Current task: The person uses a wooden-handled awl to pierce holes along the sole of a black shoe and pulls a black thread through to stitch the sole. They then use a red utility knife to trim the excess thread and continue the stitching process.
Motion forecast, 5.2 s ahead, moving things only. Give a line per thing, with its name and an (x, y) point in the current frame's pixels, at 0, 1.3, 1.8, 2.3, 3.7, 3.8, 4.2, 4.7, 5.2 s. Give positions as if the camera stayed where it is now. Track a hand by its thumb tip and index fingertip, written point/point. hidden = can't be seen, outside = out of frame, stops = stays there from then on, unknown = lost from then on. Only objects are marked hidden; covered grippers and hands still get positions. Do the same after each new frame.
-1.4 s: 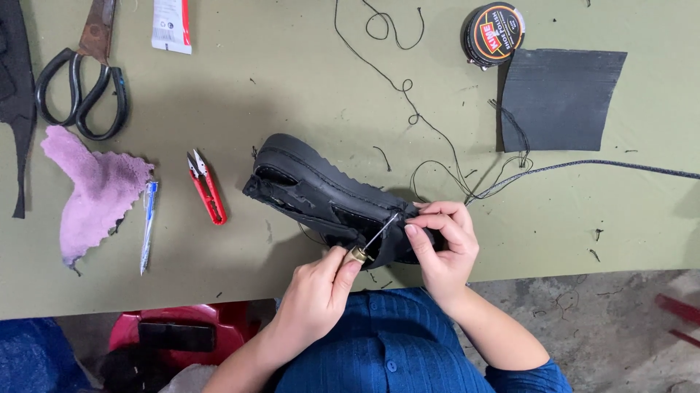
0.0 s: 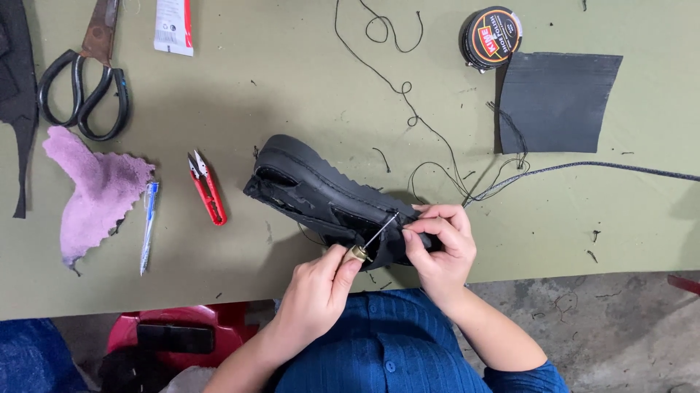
wooden-handled awl: (360, 252) (333, 229) (336, 225) (337, 250) (322, 261) (321, 263) (304, 256) (312, 249) (323, 253)
left hand: (353, 261)/(347, 273) (337, 239)/(309, 251) (326, 233)/(324, 243) (357, 251)/(348, 238) (344, 273)/(336, 279) (343, 275)/(335, 279) (330, 273)/(323, 276) (330, 273)/(325, 274) (346, 273)/(337, 276)
right hand: (407, 228)/(408, 230) (415, 226)/(415, 226) (422, 216)/(419, 217) (425, 212)/(423, 215) (420, 209)/(419, 213) (421, 208)/(418, 213) (421, 210)/(419, 221) (427, 218)/(424, 231) (421, 209)/(417, 221)

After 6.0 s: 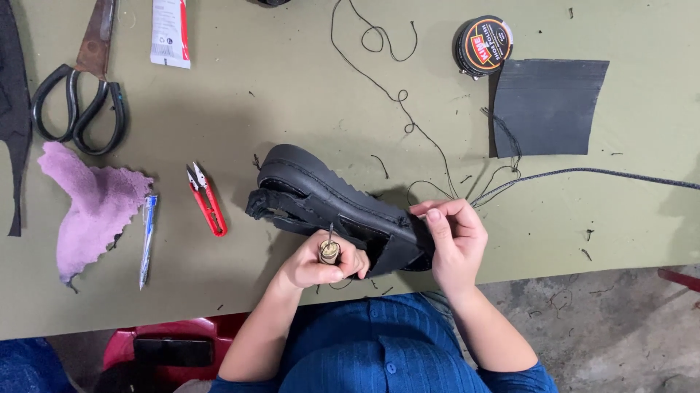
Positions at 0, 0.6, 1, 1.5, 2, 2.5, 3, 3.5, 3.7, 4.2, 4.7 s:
black sandal: (341, 212) (344, 215) (346, 216) (331, 218) (336, 224) (337, 230) (330, 224) (335, 219) (338, 218) (344, 217) (344, 211)
wooden-handled awl: (329, 251) (329, 254) (325, 251) (329, 250) (319, 273) (177, 226) (236, 99) (245, 96) stops
red thread snips: (207, 201) (207, 201) (207, 201) (207, 201) (207, 201) (207, 201) (209, 198) (212, 194) (208, 209) (318, 179) (295, 169)
left hand: (345, 276)/(336, 278) (344, 280)/(336, 281) (342, 280)/(334, 281) (350, 277)/(351, 279) (330, 291)/(349, 279) (191, 242)/(164, 221) (240, 119)/(208, 79) (233, 206)/(193, 181) (217, 221)/(177, 193) (310, 178)/(317, 146) (288, 171)/(285, 136)
right hand: (433, 207)/(430, 222) (453, 216)/(443, 228) (463, 206)/(454, 216) (427, 234)/(428, 239) (427, 260)/(426, 261) (415, 228)/(443, 206) (399, 236)/(401, 223) (399, 241)/(401, 235) (403, 240)/(404, 234) (405, 225)/(405, 214) (379, 251)/(398, 218)

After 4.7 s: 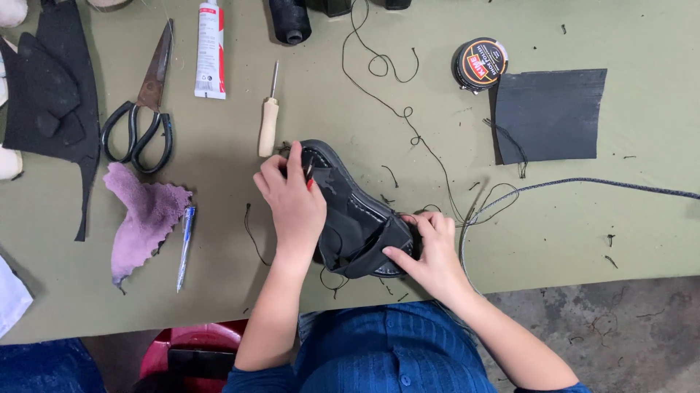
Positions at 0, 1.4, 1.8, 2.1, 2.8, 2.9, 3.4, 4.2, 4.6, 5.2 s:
black sandal: (352, 214) (352, 219) (355, 216) (330, 206) (324, 209) (325, 210) (331, 207) (334, 228) (333, 231) (331, 237)
red thread snips: (310, 179) (360, 224) (355, 224) (387, 240) (366, 237) (382, 243) (370, 255) (354, 271) (353, 264) (353, 285)
left hand: (302, 180)/(299, 148) (348, 218)/(359, 195) (350, 212)/(359, 191) (384, 219)/(389, 214) (381, 223)/(382, 215) (384, 226)/(386, 223) (372, 234)/(384, 226) (359, 280)/(350, 264) (353, 270)/(346, 271) (352, 294)/(346, 288)
right hand: (386, 252)/(403, 221) (403, 231)/(408, 227) (384, 241)/(388, 240) (390, 238)/(395, 239) (386, 240)/(390, 243) (388, 238)/(393, 244) (408, 223)/(414, 213) (400, 238)/(400, 229) (391, 237)/(377, 228) (390, 232)/(384, 236)

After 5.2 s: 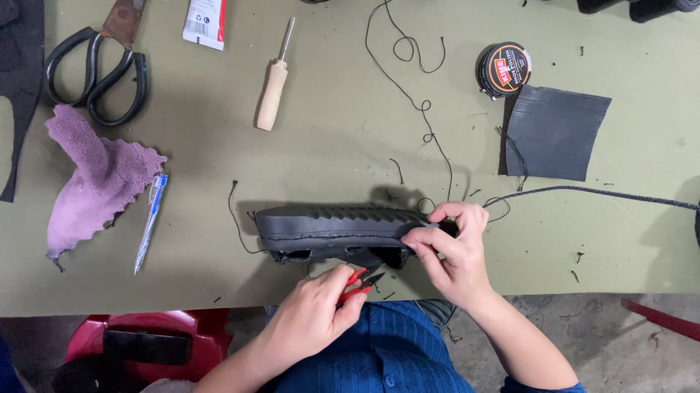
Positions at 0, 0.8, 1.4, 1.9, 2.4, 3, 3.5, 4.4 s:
black sandal: (348, 233) (352, 231) (357, 231) (360, 232) (360, 230) (360, 229) (357, 231) (386, 232)
red thread snips: (357, 284) (388, 255) (391, 252) (390, 251) (391, 248) (389, 246) (378, 255) (396, 236)
left hand: (362, 296)/(353, 288) (398, 266)/(372, 261) (398, 264)/(371, 266) (397, 262)/(369, 266) (400, 258)/(368, 264) (395, 254)/(366, 263) (385, 262)/(355, 267) (401, 244)/(373, 240)
right hand: (416, 235)/(407, 239) (426, 233)/(419, 235) (421, 236)/(419, 223) (428, 232)/(423, 224) (425, 235)/(432, 219) (424, 235)/(427, 221) (426, 232)/(422, 234) (431, 223)/(425, 227)

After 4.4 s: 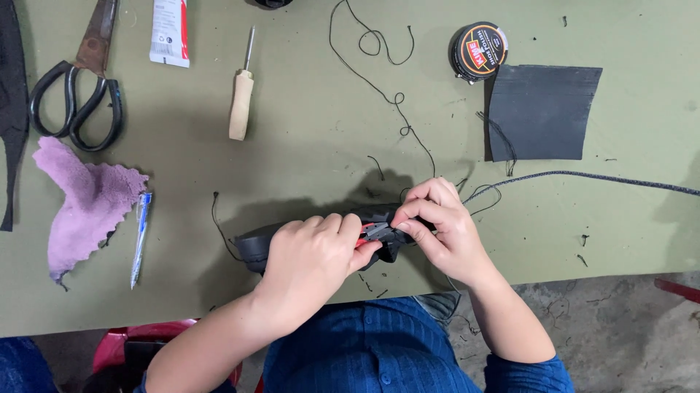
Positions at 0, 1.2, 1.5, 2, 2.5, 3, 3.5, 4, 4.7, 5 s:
black sandal: (355, 231) (363, 243) (366, 244) (370, 245) (369, 245) (370, 242) (365, 249) (354, 248) stops
red thread snips: (366, 235) (359, 222) (360, 224) (363, 225) (362, 223) (352, 232) (342, 238) (337, 236) stops
left hand: (372, 243)/(343, 241) (361, 234)/(338, 227) (361, 237)/(337, 230) (362, 237)/(339, 230) (363, 236)/(340, 230) (358, 244)/(327, 235) (357, 282)/(331, 235) (346, 275)/(328, 240) stops
right hand: (399, 220)/(395, 224) (393, 215)/(393, 216) (394, 214)/(394, 214) (391, 213)/(391, 215) (389, 215)/(389, 216) (418, 196)/(406, 205) (397, 227)/(393, 225) (404, 270)/(394, 253) (469, 200)/(458, 203) (385, 243)/(384, 240)

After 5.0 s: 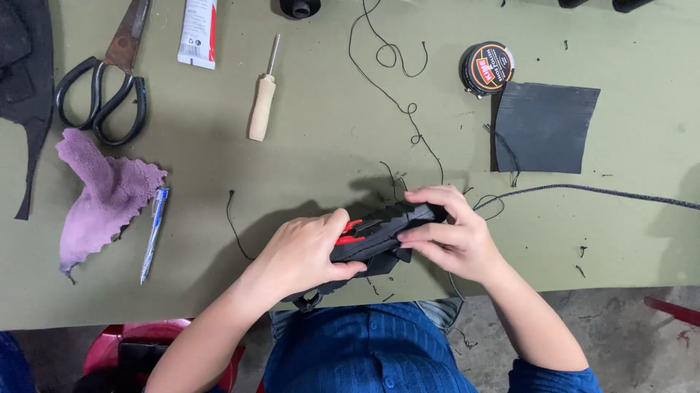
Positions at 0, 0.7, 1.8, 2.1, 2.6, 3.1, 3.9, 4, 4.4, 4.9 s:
black sandal: (366, 243) (376, 235) (381, 231) (381, 231) (377, 232) (380, 230) (380, 235) (381, 235) (375, 241) (345, 244)
red thread snips: (351, 233) (365, 241) (370, 238) (371, 237) (362, 241) (370, 237) (372, 232) (370, 231) (374, 236) (241, 182)
left hand: (359, 269)/(340, 237) (376, 259)/(343, 244) (385, 253)/(341, 247) (386, 250)/(341, 248) (376, 256)/(340, 244) (379, 253)/(343, 240) (379, 245)/(343, 232) (377, 245)/(342, 231) (382, 251)/(347, 235) (255, 191)/(236, 181)
right hand: (402, 240)/(401, 238) (404, 240)/(406, 236) (410, 240)/(408, 236) (407, 239)/(409, 235) (401, 237)/(407, 232) (403, 236)/(408, 232) (402, 235)/(406, 231) (404, 234)/(407, 231) (409, 238)/(412, 233) (402, 234)/(401, 223)

